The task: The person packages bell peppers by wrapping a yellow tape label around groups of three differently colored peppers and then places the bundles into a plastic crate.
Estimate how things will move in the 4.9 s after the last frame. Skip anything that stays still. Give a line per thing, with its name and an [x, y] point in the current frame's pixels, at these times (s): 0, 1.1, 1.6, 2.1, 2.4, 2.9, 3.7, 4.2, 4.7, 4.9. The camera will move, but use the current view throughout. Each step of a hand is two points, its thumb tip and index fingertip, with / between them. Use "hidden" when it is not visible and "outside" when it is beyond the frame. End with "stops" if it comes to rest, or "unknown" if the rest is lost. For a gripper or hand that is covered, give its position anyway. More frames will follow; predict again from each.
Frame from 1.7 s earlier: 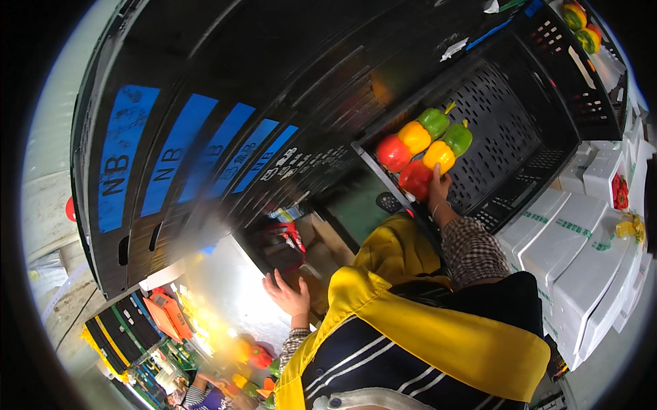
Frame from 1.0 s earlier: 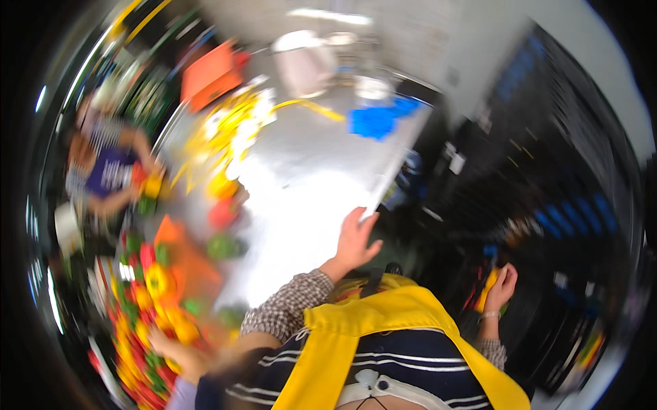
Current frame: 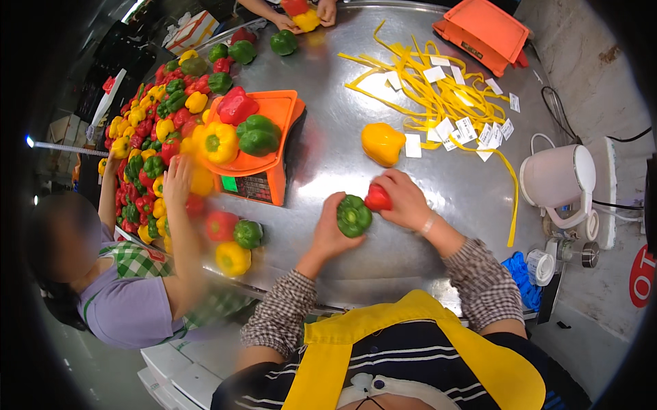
red bell pepper: [378, 198] [423, 233] stops
yellow bell pepper: [382, 143] [398, 176] [418, 173] [413, 179] stops
green bell pepper: [353, 215] [374, 245] [378, 250] stops
yellow mesh sleeve with white tag: [436, 145] [436, 145] [436, 145] [436, 145] [484, 142] [479, 297] [384, 338] [402, 317] [404, 300] [391, 288]
left hand: [363, 235]/[344, 194] [356, 224]/[367, 255] [370, 196]/[357, 187] [413, 203]/[403, 154] [417, 202]/[393, 155] [388, 311]/[395, 305] [368, 304]/[358, 277] [389, 277]/[387, 278] [397, 281]/[391, 274] [382, 258]/[381, 250]
right hand: [382, 208]/[378, 181] [408, 191]/[397, 158] [426, 190]/[425, 154] [442, 155]/[440, 144] [466, 156]/[468, 151] [552, 255]/[548, 253] [378, 306]/[382, 294] [407, 295]/[412, 282] [431, 260]/[441, 248] [436, 255]/[431, 251]

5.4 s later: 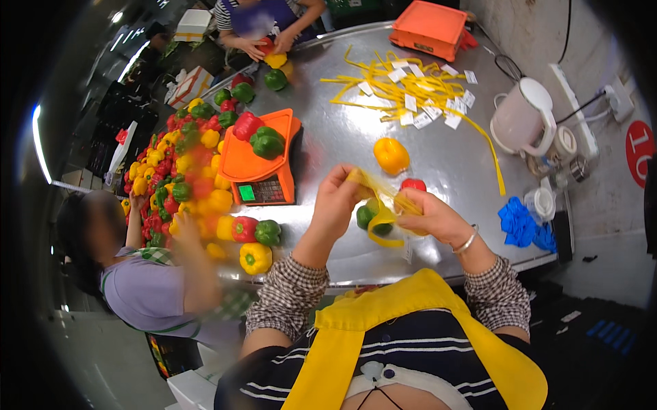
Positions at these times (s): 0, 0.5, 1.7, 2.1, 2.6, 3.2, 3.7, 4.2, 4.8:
red bell pepper: [413, 189] [413, 189] [406, 205] [413, 203] [381, 158] [400, 148] [394, 224] [427, 226] [438, 232]
yellow bell pepper: [391, 156] [391, 156] [391, 156] [391, 156] [391, 156] [388, 165] [373, 216] [390, 227] [394, 232]
yellow mesh sleeve with white tag: [382, 205] [391, 221] [411, 193] [415, 186] [390, 153] [394, 156] [384, 218] [405, 225] [412, 229]
left hand: [360, 177]/[363, 179] [373, 192]/[378, 190] [403, 187]/[404, 186] [401, 177]/[401, 177] [370, 142]/[384, 146] [378, 145]/[378, 149] [368, 201]/[367, 205] [371, 211]/[371, 215] [370, 206]/[367, 210]
right hand: [403, 201]/[396, 205] [411, 225]/[402, 226] [427, 195]/[428, 202] [433, 182]/[431, 189] [403, 135]/[404, 147] [411, 148]/[409, 151] [407, 198]/[402, 208] [424, 220]/[419, 224] [417, 221]/[415, 223]

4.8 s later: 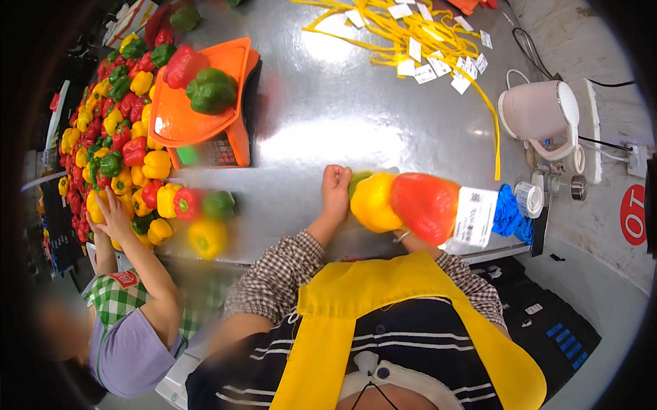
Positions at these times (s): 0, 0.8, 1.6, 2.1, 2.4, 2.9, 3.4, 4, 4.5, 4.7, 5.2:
red bell pepper: [425, 207] hidden hidden [355, 230] [332, 231] [313, 240] [319, 229] [358, 247] [383, 277] [396, 273] [399, 271]
yellow bell pepper: [375, 202] [418, 288] [370, 322] [349, 271] [325, 279] [302, 293] [314, 270] [344, 325] [388, 335] [399, 329] [411, 318]
green bell pepper: [359, 184] [393, 215] [393, 248] [369, 202] [356, 206] [349, 238] [357, 195] [395, 230] [395, 266] [375, 276] [370, 273]
yellow mesh sleeve with white tag: [398, 203] [395, 222] [379, 214] [365, 185] [356, 195] [349, 218] [354, 191] [379, 212] [383, 253] [381, 262] [378, 260]
left hand: [347, 167]/[344, 172] [355, 235]/[356, 233] [399, 195]/[408, 154] [409, 141]/[410, 92] [381, 171]/[377, 119] [393, 183]/[403, 166] [376, 196]/[366, 115] [338, 182]/[340, 163] [376, 198]/[362, 221] [363, 208]/[354, 222] [332, 203]/[334, 194]
right hand: [400, 188]/[397, 189] [424, 218]/[427, 212] [407, 202]/[415, 182] [367, 147]/[350, 130] [354, 144]/[347, 128] [368, 197]/[361, 150] [381, 147]/[375, 140] [459, 149]/[467, 145] [409, 235]/[408, 229] [374, 253]/[380, 252] [359, 257]/[361, 258]

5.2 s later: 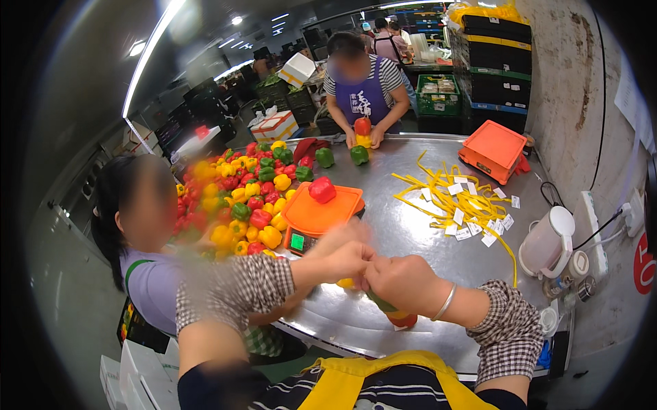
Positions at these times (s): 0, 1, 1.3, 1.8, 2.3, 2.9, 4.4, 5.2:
red bell pepper: [403, 321] [390, 319] [386, 317] [401, 291] [406, 311] hidden hidden [421, 306]
yellow bell pepper: [397, 313] [393, 309] [392, 303] [401, 286] [404, 305] hidden hidden [414, 303]
green bell pepper: [384, 300] [396, 294] [399, 281] [406, 268] [403, 292] [392, 276] [421, 287] [417, 285]
yellow mesh sleeve with white tag: [392, 307] [395, 300] [395, 292] [406, 270] [404, 298] [389, 280] [422, 287] [416, 287]
left hand: [378, 271]/[380, 272] [402, 270]/[408, 265] [401, 276]/[405, 241] [386, 247]/[384, 253] [407, 267]/[396, 282] [385, 281]/[383, 289] [402, 279]/[415, 274] [412, 273]/[414, 266]
right hand: [381, 281]/[382, 278] [395, 284]/[394, 273] [406, 260]/[411, 265] [423, 258]/[422, 256] [410, 271]/[415, 271] [394, 300]/[396, 299] [422, 279]/[431, 275] [421, 278]/[426, 272]

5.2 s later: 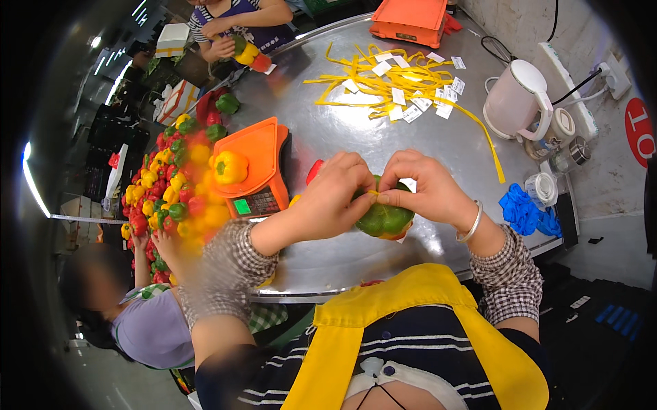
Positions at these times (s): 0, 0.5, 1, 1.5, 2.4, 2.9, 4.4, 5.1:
red bell pepper: [400, 235] [402, 244] hidden hidden [388, 215] [350, 231] [332, 221] [330, 224]
yellow bell pepper: [391, 235] [392, 239] [389, 242] [375, 236] [390, 196] [362, 212] [342, 217] [340, 221]
green bell pepper: [384, 211] [371, 216] [382, 218] [377, 208] [397, 160] [383, 188] [357, 217] [357, 222]
yellow mesh sleeve with white tag: [384, 213] [377, 221] [383, 219] [376, 214] [393, 183] [368, 206] [346, 217] [345, 221]
left hand: [371, 198]/[369, 188] [363, 187]/[368, 193] [375, 193]/[372, 190] [376, 188]/[376, 183] [384, 172]/[371, 141] [350, 198]/[326, 171] [252, 162]/[236, 152] [252, 162]/[236, 152]
right hand: [385, 201]/[389, 190] [379, 205]/[371, 193] [387, 190]/[393, 186] [378, 175]/[382, 167] [405, 125]/[399, 130] [383, 201]/[385, 155] [350, 240]/[367, 193] [351, 245]/[362, 201]

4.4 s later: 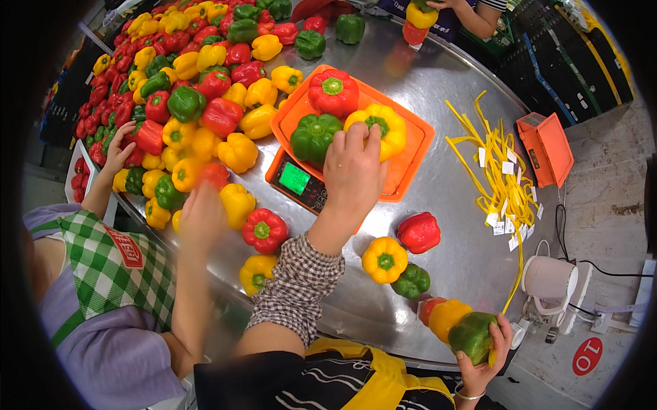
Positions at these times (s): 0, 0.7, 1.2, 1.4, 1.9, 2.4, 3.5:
red bell pepper: [432, 312] [431, 314] [435, 320] [437, 321] [439, 323] [438, 331] [432, 377]
yellow bell pepper: [450, 319] [447, 322] [449, 327] [450, 328] [450, 331] [450, 335] [438, 389]
green bell pepper: [473, 337] [470, 340] [468, 342] [469, 342] [468, 345] [466, 347] [444, 406]
yellow mesh sleeve with white tag: [456, 324] [454, 328] [455, 332] [456, 332] [456, 335] [455, 339] [440, 393]
left hand: [381, 160]/[376, 128] [378, 157]/[373, 125] [378, 159]/[376, 121] [378, 151]/[368, 109] [386, 148]/[375, 113] [383, 139]/[378, 110] [485, 335]/[489, 357]
right hand: [457, 352]/[493, 325] [452, 353]/[486, 328] [449, 356]/[483, 332] [450, 355]/[483, 333] [449, 357]/[482, 336] [448, 356]/[479, 340] [436, 409]/[463, 404]

